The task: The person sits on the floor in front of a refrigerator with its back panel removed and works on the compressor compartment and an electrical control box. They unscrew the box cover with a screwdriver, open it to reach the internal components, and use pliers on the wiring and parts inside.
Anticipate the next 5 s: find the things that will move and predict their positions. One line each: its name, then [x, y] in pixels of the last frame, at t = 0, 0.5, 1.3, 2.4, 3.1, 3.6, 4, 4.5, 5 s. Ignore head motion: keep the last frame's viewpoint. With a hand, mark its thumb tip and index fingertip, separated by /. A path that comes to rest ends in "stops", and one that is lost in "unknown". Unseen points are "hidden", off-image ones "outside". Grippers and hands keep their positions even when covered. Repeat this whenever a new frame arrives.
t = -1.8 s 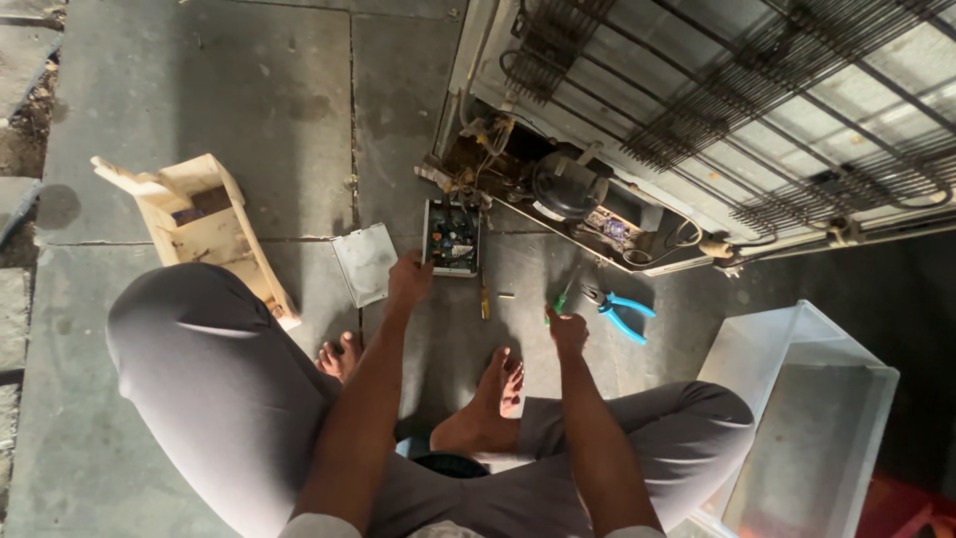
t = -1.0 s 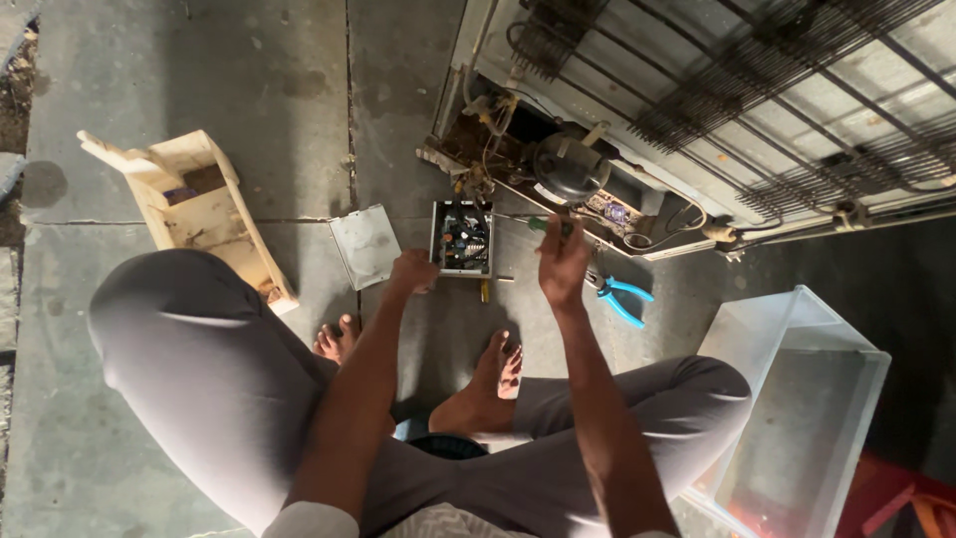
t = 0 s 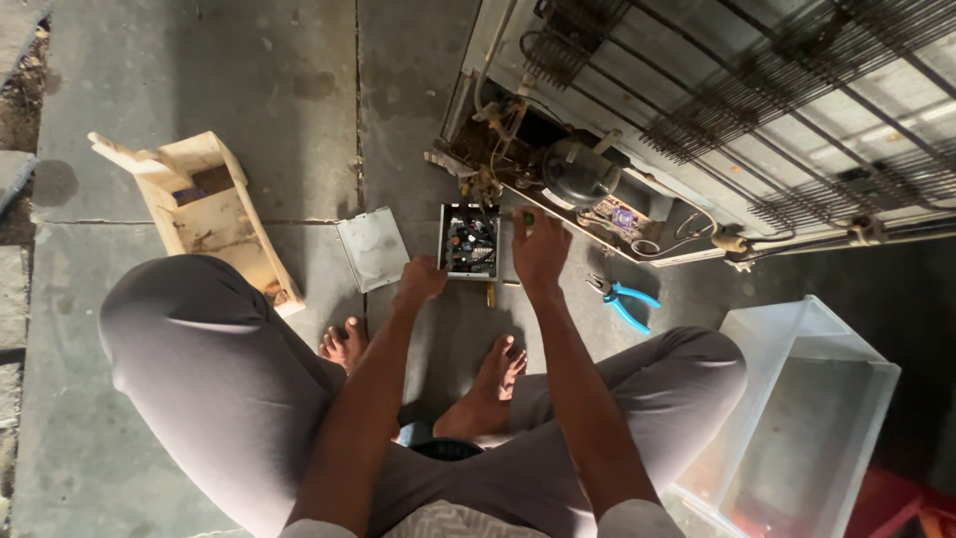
green-handled screwdriver: [524, 218] [539, 216] [474, 218] [477, 215] [467, 225] [485, 214] [482, 215] [487, 222] [474, 238]
right hand: [512, 215]/[520, 213] [530, 205]/[533, 207] [460, 215]/[470, 214] [468, 211]/[473, 208] [459, 221]/[469, 210] [471, 210]/[479, 207] [468, 213]/[475, 208] [469, 214]/[475, 230] [457, 236]/[472, 248]

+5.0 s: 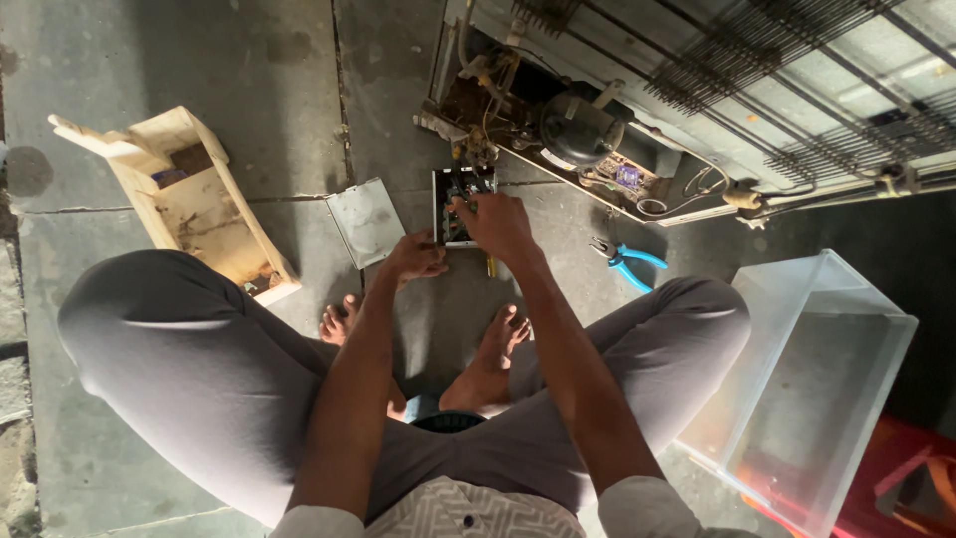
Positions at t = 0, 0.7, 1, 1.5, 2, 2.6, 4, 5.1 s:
grey metal control box with circuit board: [460, 206] [460, 205] [467, 207] [465, 203] [464, 206] [469, 206] [431, 178] [436, 180]
green-handled screwdriver: [471, 205] [478, 197] [503, 190] [481, 207] [497, 201] [527, 193] [582, 186] [461, 222]
left hand: [447, 251]/[447, 230] [449, 249]/[451, 231] [454, 249]/[452, 222] [458, 246]/[456, 217] [458, 250]/[452, 217] [457, 251]/[450, 221] [415, 204]/[384, 209] [381, 189]/[374, 152]
right hand: [453, 204]/[469, 216] [462, 192]/[481, 206] [488, 180]/[498, 201] [465, 187]/[464, 216] [483, 185]/[491, 210] [507, 181]/[511, 200] [607, 156]/[579, 180] [454, 234]/[467, 235]

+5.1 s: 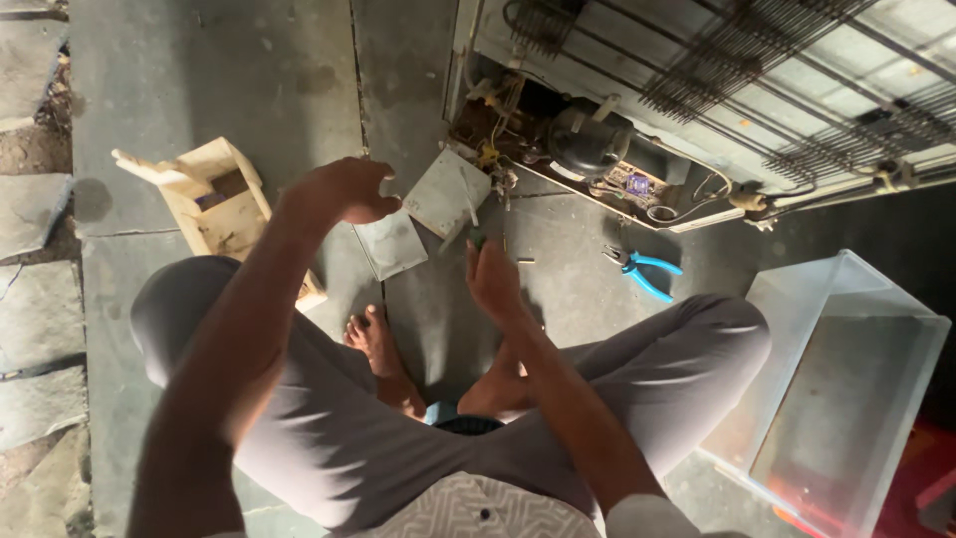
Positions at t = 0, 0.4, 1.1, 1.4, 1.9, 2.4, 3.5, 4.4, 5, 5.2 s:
grey metal control box with circuit board: [448, 194] [448, 194] [448, 194] [448, 194] [448, 194] [450, 187] [483, 230] stops
green-handled screwdriver: [476, 235] [493, 226] [469, 236] [469, 209] [526, 194] [622, 247] [612, 242] [643, 242] [599, 245] [587, 250]
left hand: [399, 205]/[393, 172] [397, 204]/[385, 165] [391, 205]/[380, 167] [396, 209]/[385, 168] [436, 242]/[408, 181] [454, 231]/[418, 186] [535, 268]/[525, 225] [517, 300]/[512, 285] [509, 296]/[513, 285] [508, 300]/[516, 284]
right hand: [470, 246]/[483, 247] [478, 231]/[489, 234] [459, 252]/[469, 250] [467, 244]/[474, 241] [516, 218]/[525, 227] [600, 265]/[597, 271] [594, 263]/[589, 270] [619, 258]/[612, 266] [584, 267]/[583, 274] [576, 270]/[578, 276]

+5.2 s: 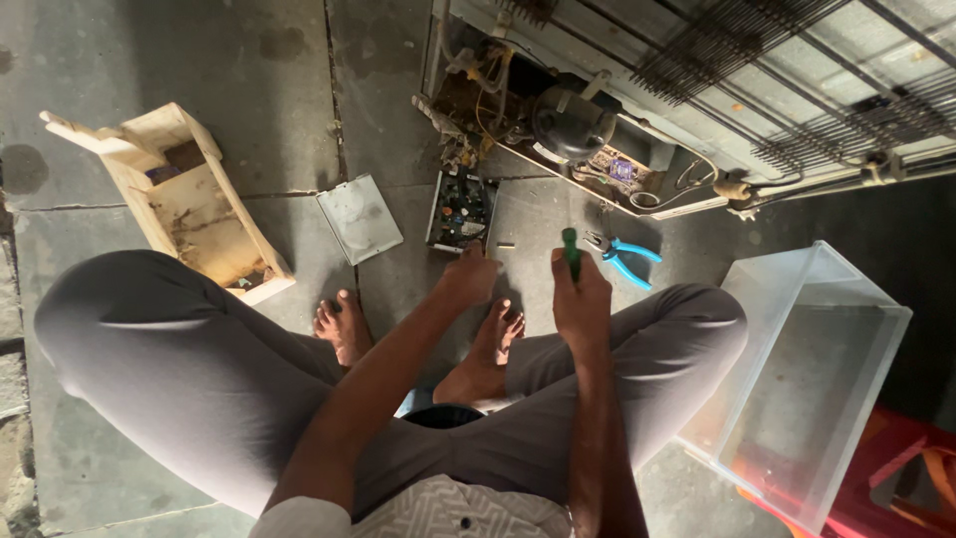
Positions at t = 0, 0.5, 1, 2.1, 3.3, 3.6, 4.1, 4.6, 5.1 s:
grey metal control box with circuit board: [462, 214] [462, 211] [466, 218] [463, 217] [430, 192] [441, 197] [448, 198] stops
green-handled screwdriver: [569, 235] [543, 246] [541, 248] [544, 251] [534, 257] [541, 290] [555, 312] [479, 268] [479, 268]
blue-handled pliers: [621, 254] [621, 254] [621, 254] [621, 254] [621, 254] [621, 254] [621, 254] [621, 254] [591, 265]
left hand: [486, 285]/[495, 268] [489, 276]/[486, 245] [500, 302]/[476, 262] [481, 281]/[476, 261] [393, 198]/[390, 202] [402, 200]/[412, 211] [410, 204]/[425, 218] [412, 202]/[431, 215] [429, 207]/[430, 219]
right hand: [557, 254]/[559, 261] [544, 267]/[555, 260] [545, 266]/[555, 260] [540, 269]/[551, 265] [532, 276]/[540, 275] [541, 299]/[554, 311] [559, 326]/[573, 324] [584, 272]/[613, 258] [572, 271]/[585, 282]

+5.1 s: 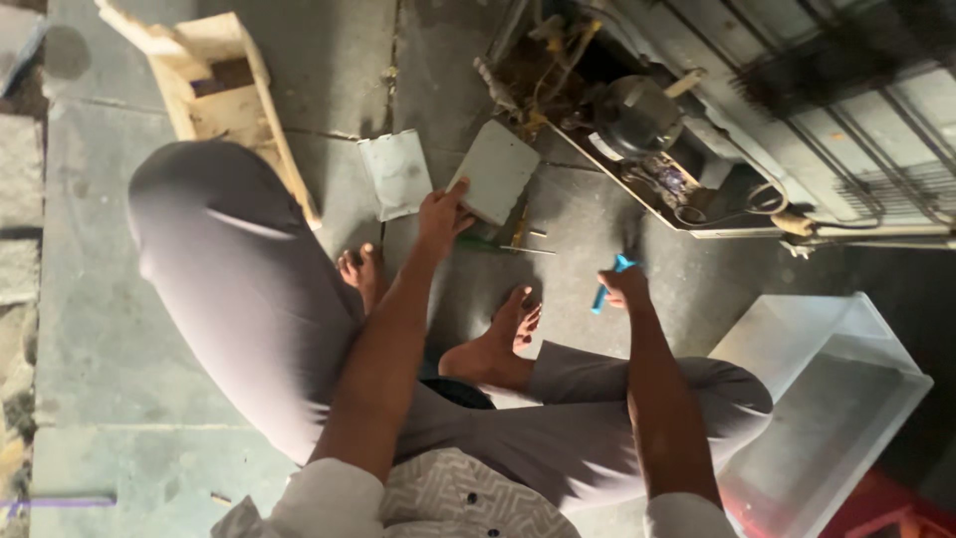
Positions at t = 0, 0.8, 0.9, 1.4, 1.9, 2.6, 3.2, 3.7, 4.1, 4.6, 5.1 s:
grey metal control box with circuit board: [493, 173] [489, 190] [489, 191] [493, 193] [497, 193] [498, 198] [494, 200] [492, 193] [490, 198] [490, 194] [487, 188]
blue-handled pliers: [620, 269] [606, 259] [611, 257] [591, 257] [580, 246] [593, 244] stops
left hand: [467, 177]/[464, 189] [491, 250]/[495, 229] [490, 255]/[495, 229] [491, 270]/[500, 237] [497, 275]/[509, 235] [501, 282]/[509, 238] [486, 284]/[503, 241] [483, 248]/[489, 212] [475, 238]/[466, 187] [473, 244]/[463, 185] [490, 252]/[492, 219]
right hand: [594, 271]/[605, 284] [593, 305]/[590, 258] [594, 301]/[591, 254] [578, 283]/[577, 273] [565, 266]/[569, 259] [533, 125]/[541, 125] [515, 126]/[506, 135] [486, 123]/[499, 140] [489, 127]/[496, 132] [509, 135]/[497, 131] [564, 133]/[543, 135]

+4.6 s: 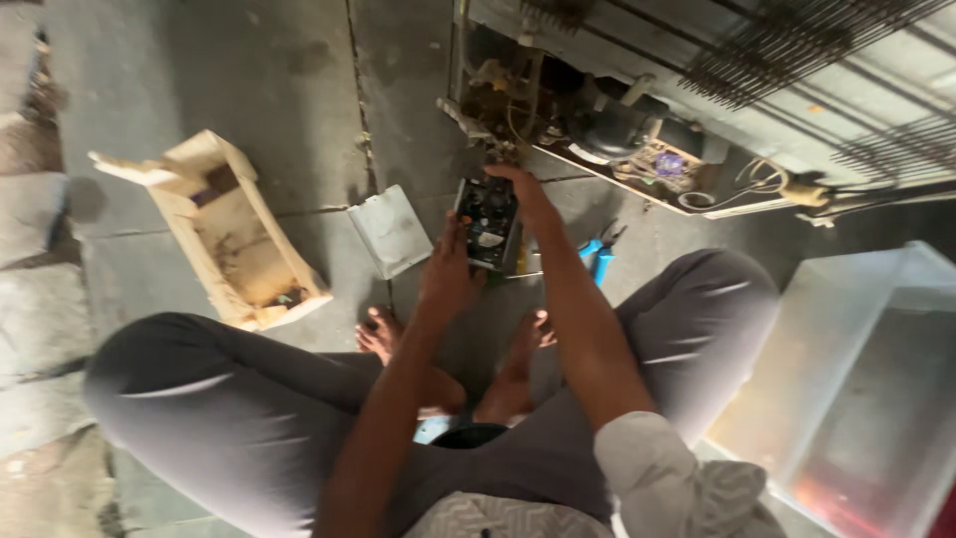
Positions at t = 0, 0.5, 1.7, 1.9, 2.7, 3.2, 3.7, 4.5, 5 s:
grey metal control box with circuit board: [487, 221] [483, 215] [471, 208] [479, 203] [472, 196] [493, 192] [498, 200] stops
blue-handled pliers: [600, 251] [600, 251] [600, 251] [600, 251] [588, 251] [499, 259] [482, 273] [492, 265] [490, 269]
left hand: [482, 273]/[458, 219] [501, 277]/[495, 243] [490, 253]/[481, 225] [484, 236]/[451, 212] [430, 192]/[446, 199] [456, 207]/[466, 215] [460, 209]/[469, 229] [454, 210]/[466, 229] [449, 217]/[465, 234]
right hand: [490, 160]/[479, 159] [544, 145]/[527, 149] [551, 243]/[564, 236] [569, 238]/[618, 238] [585, 226]/[583, 240] [491, 288]/[519, 258] [480, 286]/[513, 249] [482, 290]/[515, 252] [479, 296]/[511, 258]

